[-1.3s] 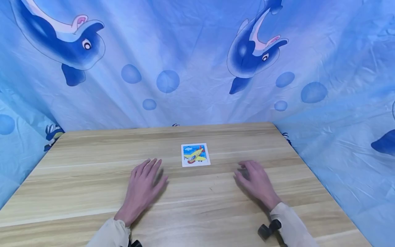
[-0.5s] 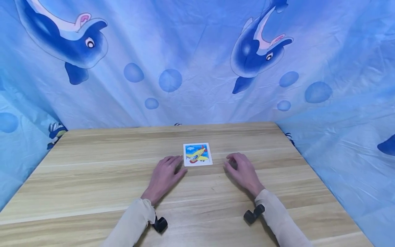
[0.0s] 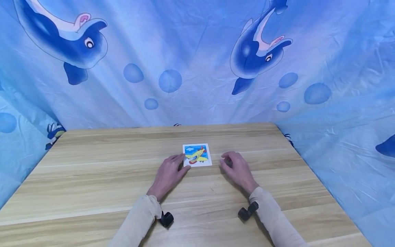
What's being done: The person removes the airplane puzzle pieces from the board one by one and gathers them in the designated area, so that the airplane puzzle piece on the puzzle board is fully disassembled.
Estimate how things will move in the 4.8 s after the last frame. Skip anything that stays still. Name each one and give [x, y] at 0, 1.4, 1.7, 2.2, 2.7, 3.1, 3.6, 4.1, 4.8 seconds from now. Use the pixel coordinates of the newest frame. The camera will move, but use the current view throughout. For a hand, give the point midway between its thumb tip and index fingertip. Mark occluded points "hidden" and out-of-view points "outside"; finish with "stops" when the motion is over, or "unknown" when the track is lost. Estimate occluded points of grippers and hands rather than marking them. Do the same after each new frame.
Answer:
right hand: [218, 160] [203, 154] [199, 154] [192, 152] [188, 152] [186, 151] [184, 150] stops

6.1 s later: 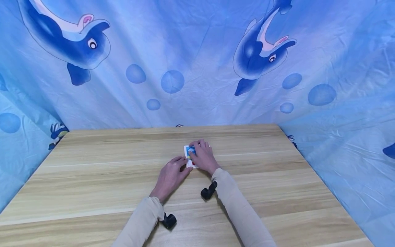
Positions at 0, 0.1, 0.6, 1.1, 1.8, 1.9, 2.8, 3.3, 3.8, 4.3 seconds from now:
blue puzzle piece with white cloud: [191, 150] [191, 150] [191, 148] [191, 148] [198, 146] [200, 146] [218, 148] [223, 150] stops
right hand: [185, 150] [185, 150] [187, 148] [187, 148] [195, 146] [198, 146] [217, 147] [221, 150] stops

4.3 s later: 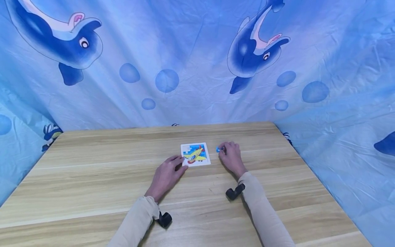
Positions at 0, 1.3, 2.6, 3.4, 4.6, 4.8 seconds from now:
right hand: [217, 151] [206, 146] [190, 148] stops

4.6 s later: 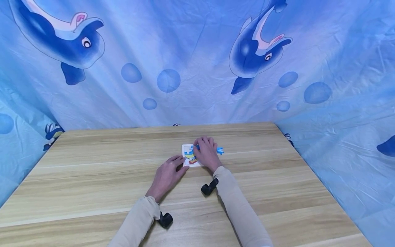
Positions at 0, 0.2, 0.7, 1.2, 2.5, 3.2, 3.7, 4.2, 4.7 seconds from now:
blue sky puzzle piece: [196, 148] [197, 147] [196, 147] [196, 147] [196, 147] [196, 147] [196, 146] [203, 145] [219, 147]
right hand: [190, 147] [190, 148] [190, 147] [190, 147] [191, 147] [191, 147] [192, 147] [199, 146] [216, 147]

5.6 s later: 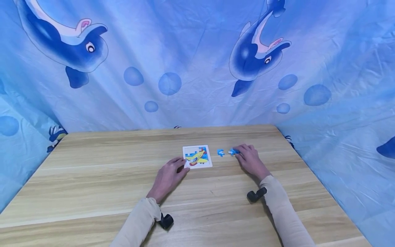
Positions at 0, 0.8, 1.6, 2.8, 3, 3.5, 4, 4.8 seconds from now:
right hand: [232, 152] [233, 152] [232, 151] [202, 149] stops

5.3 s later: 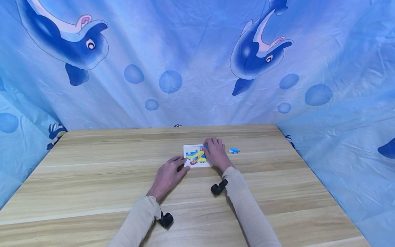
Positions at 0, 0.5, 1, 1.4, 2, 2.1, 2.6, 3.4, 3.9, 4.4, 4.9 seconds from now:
puzzle piece with red airplane tail: [205, 148] [205, 147] [204, 147] [204, 148] [203, 147] [203, 147] [203, 147] [203, 146] [210, 145] [224, 145] [238, 146]
right hand: [200, 148] [199, 148] [198, 148] [199, 148] [198, 147] [198, 147] [199, 145] [198, 147] [206, 144] [221, 144] [236, 145]

